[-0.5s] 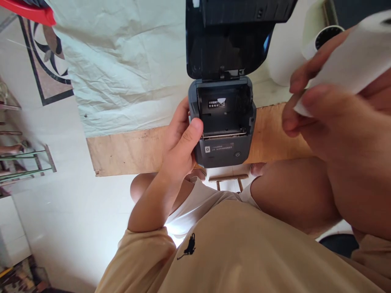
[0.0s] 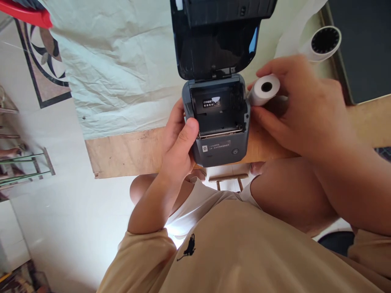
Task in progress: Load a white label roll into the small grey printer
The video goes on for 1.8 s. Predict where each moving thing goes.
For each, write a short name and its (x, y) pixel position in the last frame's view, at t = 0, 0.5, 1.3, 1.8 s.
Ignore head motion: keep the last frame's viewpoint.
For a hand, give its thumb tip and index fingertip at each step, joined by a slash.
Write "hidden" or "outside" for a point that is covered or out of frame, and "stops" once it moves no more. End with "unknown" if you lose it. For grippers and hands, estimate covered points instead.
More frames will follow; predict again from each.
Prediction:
white label roll with wide black core: (321, 45) (321, 45) (301, 77) (302, 77)
left hand: (189, 109)/(207, 106) (189, 107)/(208, 103) (188, 110)/(203, 99) (182, 113)/(200, 97)

